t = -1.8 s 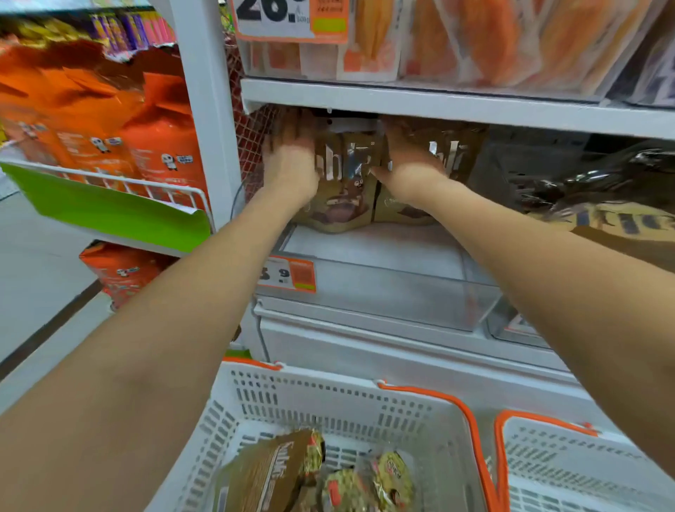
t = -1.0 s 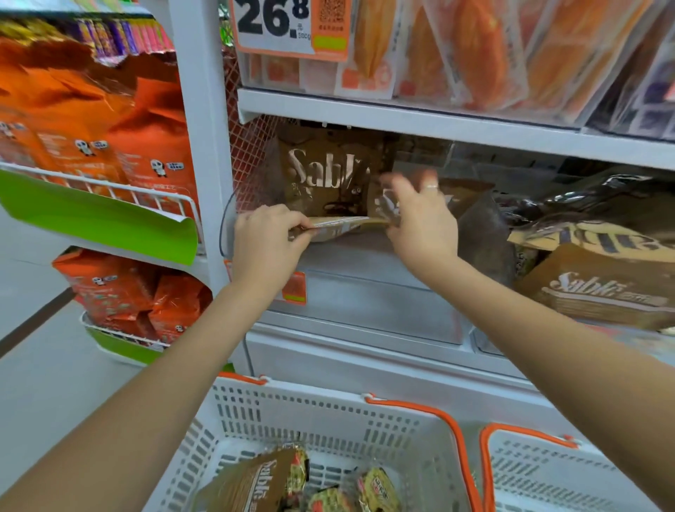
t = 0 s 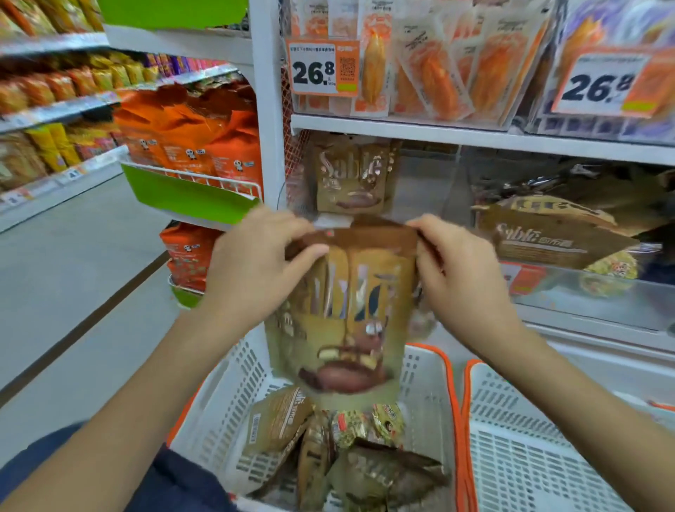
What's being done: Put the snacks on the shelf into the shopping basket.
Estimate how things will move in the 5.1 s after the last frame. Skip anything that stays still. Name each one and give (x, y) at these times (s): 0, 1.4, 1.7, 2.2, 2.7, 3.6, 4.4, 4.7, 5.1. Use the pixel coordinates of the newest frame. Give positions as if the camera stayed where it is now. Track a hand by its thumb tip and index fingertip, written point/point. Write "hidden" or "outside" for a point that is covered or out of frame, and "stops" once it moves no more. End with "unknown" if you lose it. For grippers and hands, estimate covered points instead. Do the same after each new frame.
brown Sablé pouch: (343, 317) (383, 455) stops
brown Sablé pouch: (406, 274) hidden (400, 503) stops
brown Sablé pouch: (353, 174) (351, 176) (356, 208) (338, 341) (306, 427) stops
brown Sablé pouch with barcode: (548, 238) (548, 238) (548, 238) (548, 238) (548, 238) (500, 222) (380, 390) stops
left hand: (328, 242)/(313, 238) (329, 176)/(319, 154) (316, 172)/(320, 160) (279, 314)/(275, 317) (329, 349)/(337, 338) (465, 217)/(467, 203) (356, 328)/(367, 316) (477, 252)/(482, 240) (532, 233)/(537, 218)
right hand: (417, 242)/(399, 236) (381, 151)/(383, 151) (399, 174)/(391, 168) (376, 290)/(367, 292) (419, 343)/(414, 331) (592, 201)/(569, 194) (422, 327)/(418, 307) (552, 238)/(559, 229) (575, 253)/(566, 211)

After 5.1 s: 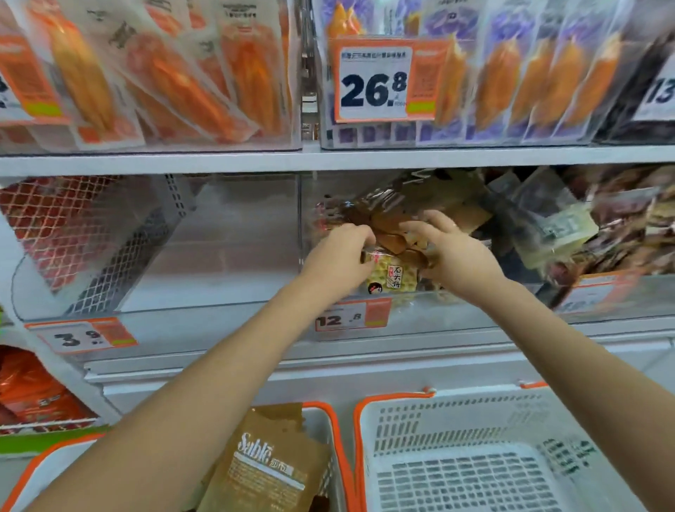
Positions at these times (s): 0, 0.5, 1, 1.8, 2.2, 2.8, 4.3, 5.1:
large brown Sablé pouch: (411, 211) (400, 223) outside outside outside stops
bunch of wrapped round crackers: (392, 274) (392, 274) (392, 274) (392, 274) (392, 274) (381, 262) (403, 245) outside
left hand: (371, 258)/(374, 239) (367, 257)/(350, 203) (111, 409)/(106, 400) outside (144, 438)/(161, 423) (336, 254)/(346, 202) (342, 231)/(371, 184) outside
right hand: (420, 267)/(402, 224) (425, 215)/(427, 216) (216, 372)/(222, 358) (103, 468)/(101, 433) (247, 392)/(230, 376) (384, 282)/(389, 213) (407, 264)/(400, 214) outside

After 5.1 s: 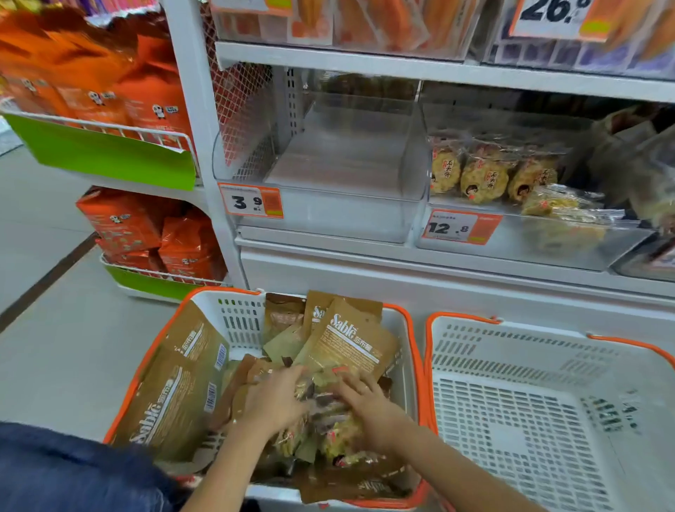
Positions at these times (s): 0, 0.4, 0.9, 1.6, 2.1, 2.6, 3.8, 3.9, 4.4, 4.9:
bunch of wrapped round crackers: (322, 412) (354, 403) (354, 403) (354, 403) (354, 403) (354, 403) hidden hidden hidden hidden
bunch of wrapped round crackers: (564, 211) (564, 211) (549, 203) (595, 147) (358, 341) (353, 363) hidden hidden (385, 354) (385, 354)
bunch of wrapped round crackers: (487, 174) (487, 174) (487, 174) (487, 174) (487, 174) (487, 174) (478, 184) (483, 185) (456, 197) (343, 377)
left hand: (320, 396)/(314, 360) (394, 236)/(409, 236) (531, 240)/(529, 184) (577, 198)/(585, 109) (357, 395)/(355, 313) (334, 356)/(341, 318) (444, 169)/(453, 155) (444, 173)/(461, 157) (432, 224)/(440, 175) (327, 376)/(317, 327)
right hand: (352, 446)/(327, 380) (435, 227)/(433, 197) (524, 220)/(555, 180) (571, 164)/(580, 111) (346, 359)/(347, 317) (351, 342)/(352, 307) (481, 190)/(485, 152) (490, 190)/(494, 158) (479, 227)/(493, 179) (363, 392)/(365, 335)

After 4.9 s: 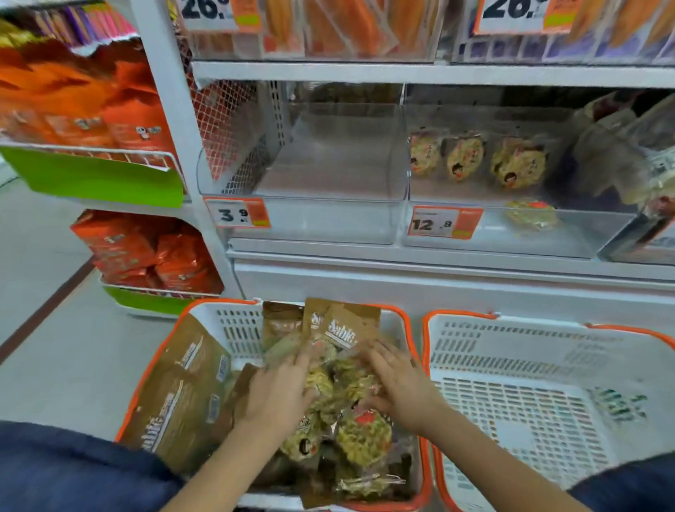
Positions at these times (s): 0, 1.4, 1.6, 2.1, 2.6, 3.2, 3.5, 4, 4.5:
bunch of wrapped round crackers: (464, 156) (471, 151) (465, 155) (462, 158) (493, 130) (284, 359) (264, 357) (266, 342) hidden
bunch of wrapped round crackers: (519, 164) (520, 164) (512, 165) (507, 168) (539, 150) (345, 352) (337, 358) (371, 375) hidden
wrapped round cracker: hidden hidden hidden hidden hidden (427, 153) (427, 153) (427, 153) (441, 151)
left hand: (323, 382)/(310, 333) (471, 178)/(472, 159) (463, 168)/(471, 129) (454, 159)/(454, 144) (490, 138)/(479, 131) (302, 375)/(283, 345) (284, 382)/(265, 342) (371, 261)/(382, 247) (442, 152)/(446, 125)
right hand: (360, 396)/(359, 338) (517, 186)/(554, 140) (511, 175)/(542, 118) (495, 173)/(517, 134) (517, 177)/(556, 122) (339, 400)/(330, 351) (320, 429)/(309, 376) (458, 244)/(459, 216) (511, 217)/(517, 190)

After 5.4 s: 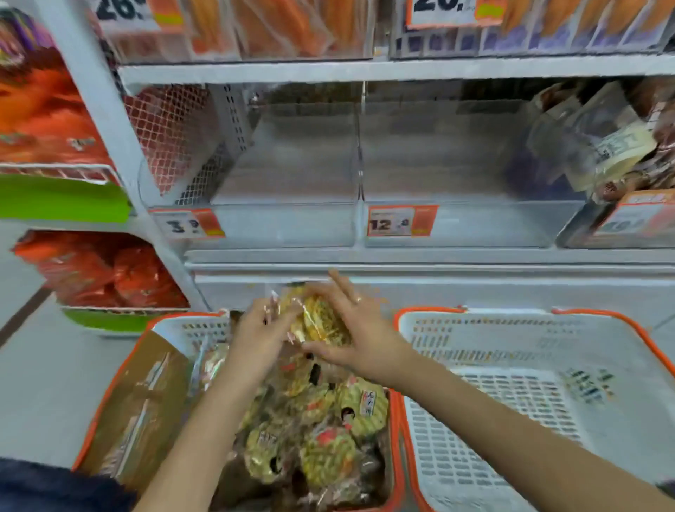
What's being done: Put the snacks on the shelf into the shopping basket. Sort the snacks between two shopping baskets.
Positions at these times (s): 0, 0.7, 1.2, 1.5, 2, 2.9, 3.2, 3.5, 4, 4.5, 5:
wrapped round cracker: (293, 311) (251, 375) hidden hidden hidden hidden hidden hidden hidden hidden hidden
wrapped round cracker: (322, 320) (271, 389) hidden hidden hidden hidden hidden hidden hidden hidden hidden
bunch of wrapped round crackers: hidden hidden (284, 388) (299, 365) (360, 323) (406, 420) stops
bunch of wrapped round crackers: hidden hidden hidden hidden hidden (276, 446) (276, 446) (276, 446) (221, 432) (223, 433) (253, 380)
left hand: (303, 299)/(297, 301) (232, 370)/(253, 376) (265, 388)/(239, 387) (287, 372)/(255, 354) (362, 321)/(322, 299) (411, 411)/(395, 362) (383, 396)/(381, 381) (345, 400)/(342, 380) (232, 439)/(193, 409) (226, 417)/(213, 416) (253, 374)/(243, 373)
right hand: (302, 343)/(306, 285) (285, 409)/(303, 367) (288, 409)/(328, 361) (285, 412)/(315, 362) (368, 365)/(379, 329) (425, 378)/(429, 360) (380, 392)/(391, 361) (331, 397)/(344, 365) (226, 472)/(229, 388) (197, 434)/(219, 410) (258, 375)/(250, 381)

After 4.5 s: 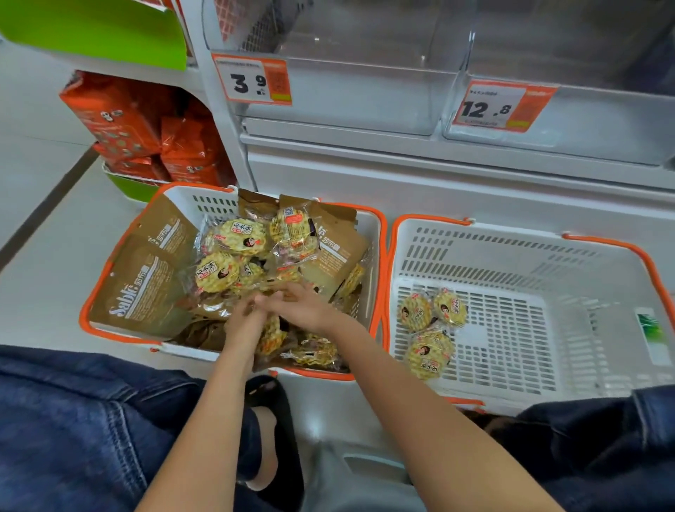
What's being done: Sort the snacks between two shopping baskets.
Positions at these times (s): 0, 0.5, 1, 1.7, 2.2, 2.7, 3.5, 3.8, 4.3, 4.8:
bunch of wrapped round crackers: (272, 306) (308, 262) (450, 308) (489, 369) (489, 369) (489, 369) (489, 369) (489, 369) hidden hidden
bunch of wrapped round crackers: (314, 352) (314, 352) (314, 352) (314, 352) (308, 330) (336, 308) (435, 296) (422, 303) stops
bunch of wrapped round crackers: (293, 229) (293, 229) (293, 229) (293, 229) (293, 229) (293, 229) (293, 229) (293, 229) (283, 230) (279, 233)
left hand: (279, 291)/(264, 290) (317, 251)/(304, 251) (462, 313)/(451, 269) (359, 303)/(376, 290) (309, 322)/(308, 330) (308, 295)/(312, 291) (313, 286)/(319, 277) (235, 283)/(204, 275) (224, 246)/(187, 251) (247, 265)/(202, 239)
right hand: (258, 298)/(273, 284) (323, 252)/(312, 258) (472, 285)/(480, 305) (394, 270)/(388, 258) (287, 362)/(309, 298) (317, 313)/(341, 285) (422, 289)/(452, 270) (309, 274)/(323, 232) (274, 257)/(299, 208) (260, 249)/(294, 219)

